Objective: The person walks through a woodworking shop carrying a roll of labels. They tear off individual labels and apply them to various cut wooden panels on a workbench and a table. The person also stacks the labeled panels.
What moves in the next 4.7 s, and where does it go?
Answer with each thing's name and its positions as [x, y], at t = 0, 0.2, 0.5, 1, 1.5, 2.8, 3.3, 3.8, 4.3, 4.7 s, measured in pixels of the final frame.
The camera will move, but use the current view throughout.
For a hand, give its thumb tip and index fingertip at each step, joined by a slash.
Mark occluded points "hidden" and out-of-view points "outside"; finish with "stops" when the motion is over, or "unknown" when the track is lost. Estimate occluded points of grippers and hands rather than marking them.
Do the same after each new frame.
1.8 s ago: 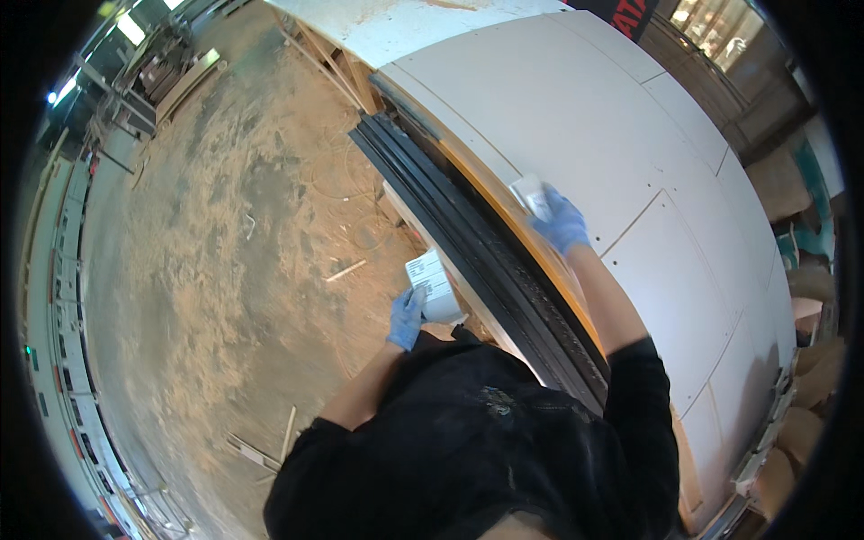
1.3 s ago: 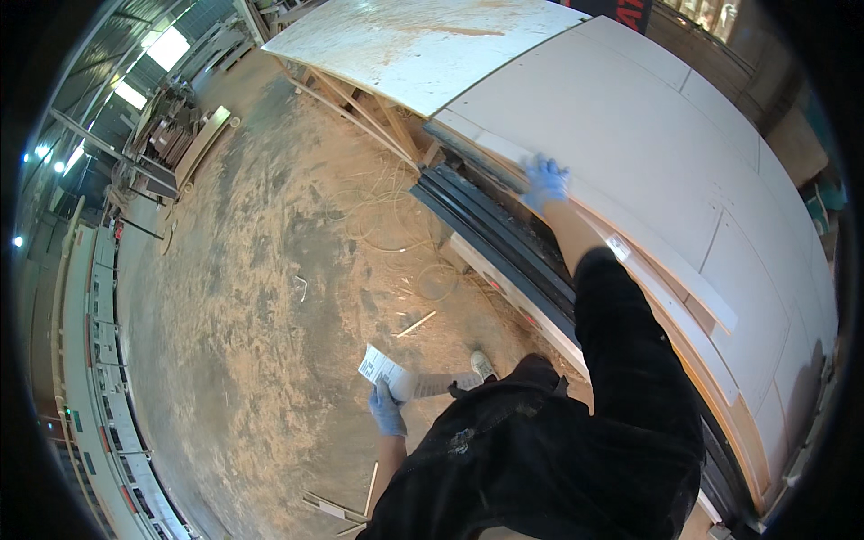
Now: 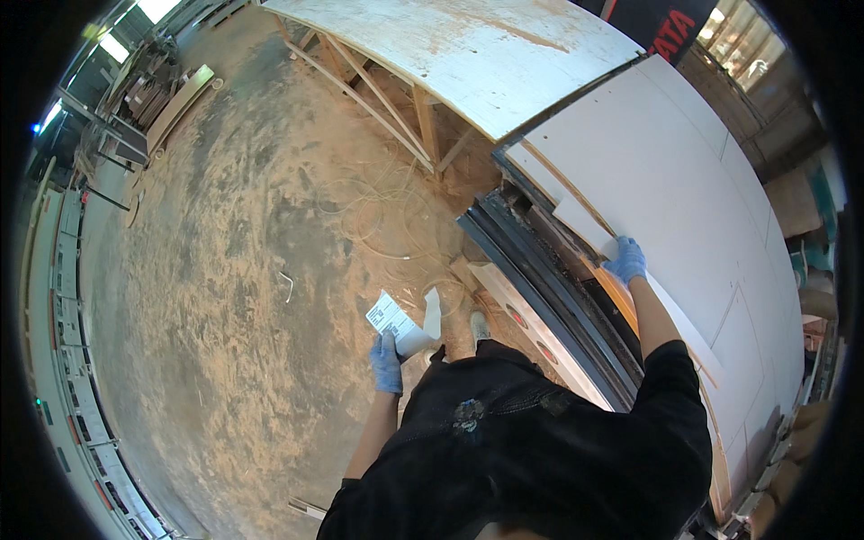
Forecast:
long white strip of printed labels: [402, 325] [375, 324] [348, 285] [292, 267] [211, 270] [170, 125] [186, 72] [194, 60] [217, 25] [219, 24]
bunch of long white wooden offcut strips: [632, 266] [629, 268] [595, 258] [433, 215] [320, 164] [261, 47] [256, 27] [255, 12] outside outside
left hand: [385, 331]/[394, 328] [360, 329]/[370, 325] [342, 289]/[352, 289] [283, 270]/[292, 273] [199, 273]/[204, 279] [166, 124]/[168, 127] [183, 72]/[185, 74] [189, 62]/[191, 63] [213, 25]/[214, 27] [217, 24]/[217, 27]
right hand: [607, 263]/[618, 237] [602, 263]/[617, 239] [568, 264]/[590, 241] [393, 225]/[404, 200] [258, 173]/[274, 154] [212, 49]/[218, 40] [216, 27]/[222, 21] [221, 12]/[226, 8] outside outside

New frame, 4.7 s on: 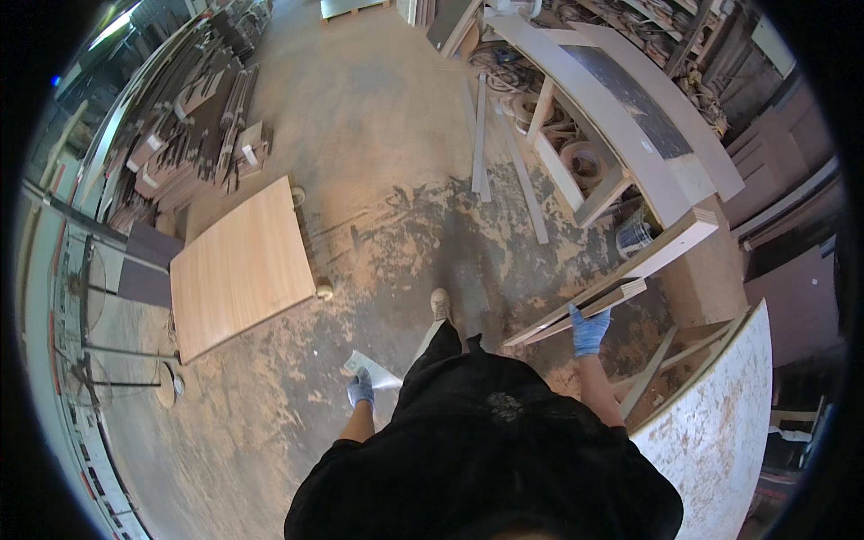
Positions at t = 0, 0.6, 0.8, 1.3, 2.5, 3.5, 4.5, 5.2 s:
long white strip of printed labels: [374, 371] [403, 152] [419, 137] [425, 100] [423, 61] [611, 68] [707, 165] [758, 202]
bunch of long white wooden offcut strips: [607, 290] [576, 143] [550, 115] [516, 91] [516, 91] [516, 91] [516, 91] hidden
left hand: [361, 366]/[362, 368] [396, 138]/[396, 146] [408, 125]/[412, 133] [420, 92]/[420, 101] [421, 56]/[420, 61] [609, 62]/[609, 67] [725, 157]/[724, 166] [762, 176]/[762, 184]
right hand: [570, 304]/[595, 292] [546, 113]/[561, 107] [542, 82]/[558, 76] [525, 112]/[531, 116] [505, 87]/[511, 94] [578, 90]/[580, 98] [679, 166]/[678, 172] [754, 232]/[752, 234]

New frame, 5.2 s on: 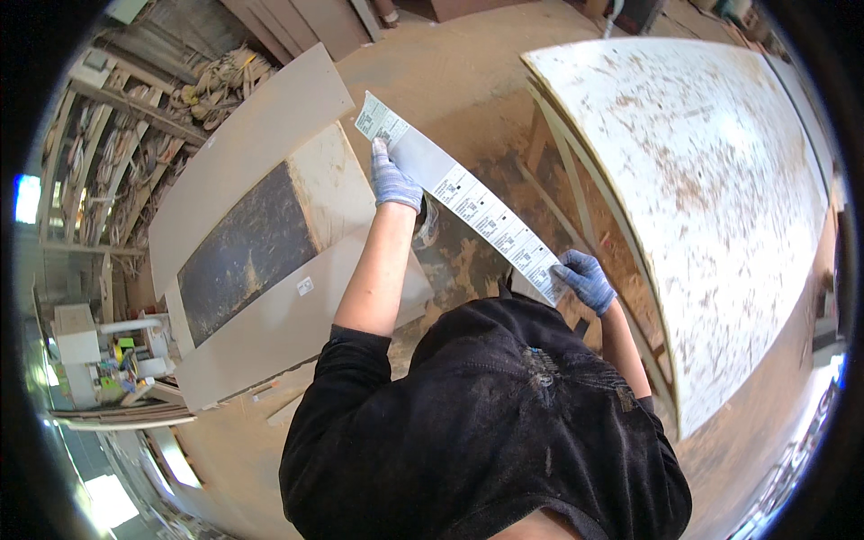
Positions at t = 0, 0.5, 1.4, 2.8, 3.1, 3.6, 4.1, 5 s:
long white strip of printed labels: [463, 196] [504, 46] outside outside outside outside outside hidden
left hand: [374, 140]/[390, 130] [441, 29]/[445, 31] outside unknown
right hand: [555, 268]/[555, 270] [581, 70]/[582, 77] outside outside outside outside unknown

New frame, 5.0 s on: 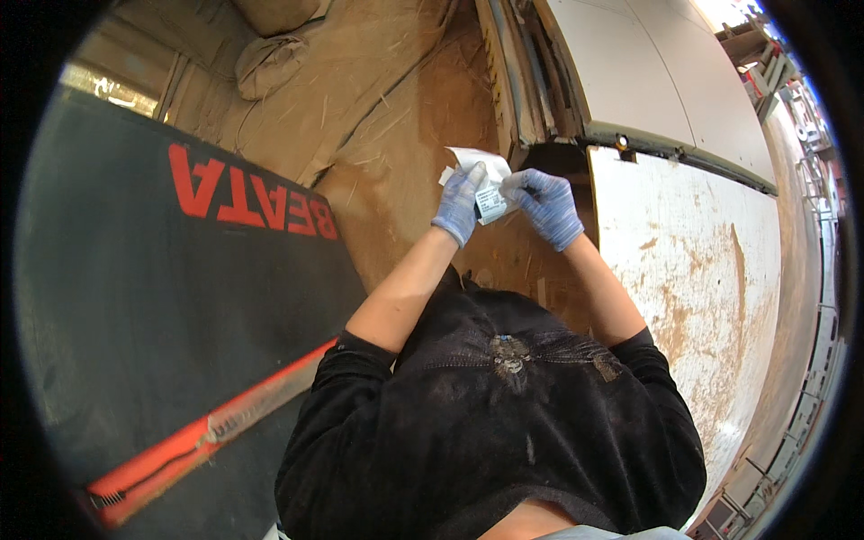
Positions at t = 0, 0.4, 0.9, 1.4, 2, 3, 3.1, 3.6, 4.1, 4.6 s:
long white strip of printed labels: [482, 185] [424, 64] [373, 3] outside outside outside outside outside outside outside
small white printed label: hidden [601, 90] [612, 108] [612, 108] [612, 108] [612, 108] [612, 108] [612, 108] hidden hidden
left hand: [478, 167]/[483, 164] [411, 39]/[426, 35] outside outside outside outside outside outside outside outside
right hand: [510, 191]/[507, 184] [593, 66]/[600, 69] [505, 23]/[508, 31] outside outside outside outside outside outside outside

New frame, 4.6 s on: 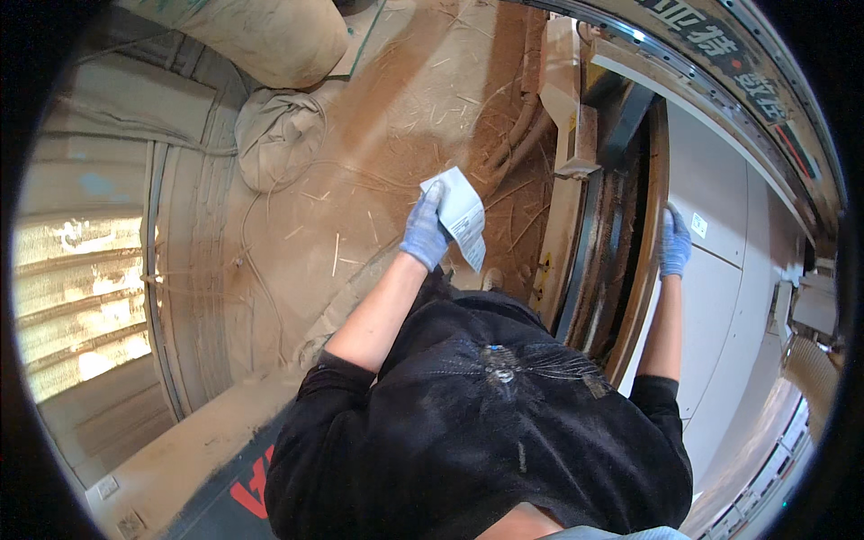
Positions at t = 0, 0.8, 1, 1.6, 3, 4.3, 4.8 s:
long white strip of printed labels: [460, 212] [395, 178] [425, 193] [539, 237] [563, 97] [373, 104] [365, 17]
small white printed label: hidden hidden hidden hidden [673, 137] [688, 154] [688, 154]
left hand: [435, 184]/[448, 181] [384, 141]/[399, 142] [411, 148]/[423, 148] [539, 210]/[546, 207] [569, 92]/[568, 98] [386, 95]/[396, 97] [377, 11]/[384, 16]
right hand: [660, 209]/[664, 201] [422, 183]/[421, 166] [463, 206]/[457, 191] [554, 262]/[556, 244] [693, 122]/[702, 128] [374, 113]/[386, 101] [365, 14]/[366, 10]

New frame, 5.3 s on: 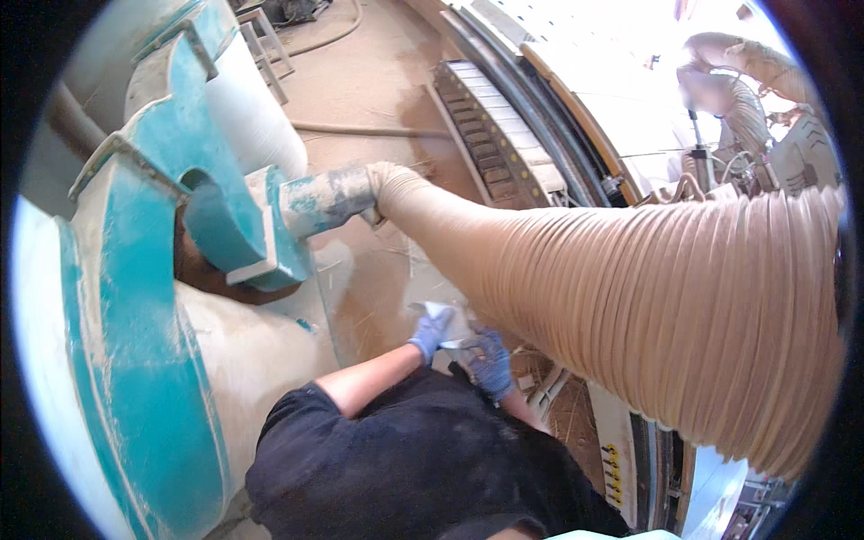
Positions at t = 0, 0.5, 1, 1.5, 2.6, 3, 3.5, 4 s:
long white strip of printed labels: [448, 324] [416, 203] [439, 136] [496, 130] [441, 72] [464, 85] [496, 85] [513, 95]
small white printed label: hidden [430, 208] [578, 107] [624, 120] [610, 119] stops
left hand: [451, 313]/[452, 315] [416, 194]/[418, 197] [440, 128]/[441, 134] [497, 122]/[490, 130] [433, 42]/[439, 49] [458, 61]/[462, 64] [475, 49]/[478, 51] [485, 52]/[489, 55]
right hand: [469, 354]/[469, 347] [450, 201]/[452, 198] [588, 110]/[590, 111] [626, 115]/[631, 119] [457, 102]/[459, 101] [478, 106]/[481, 104] [531, 125]/[531, 124] [563, 151]/[563, 150]

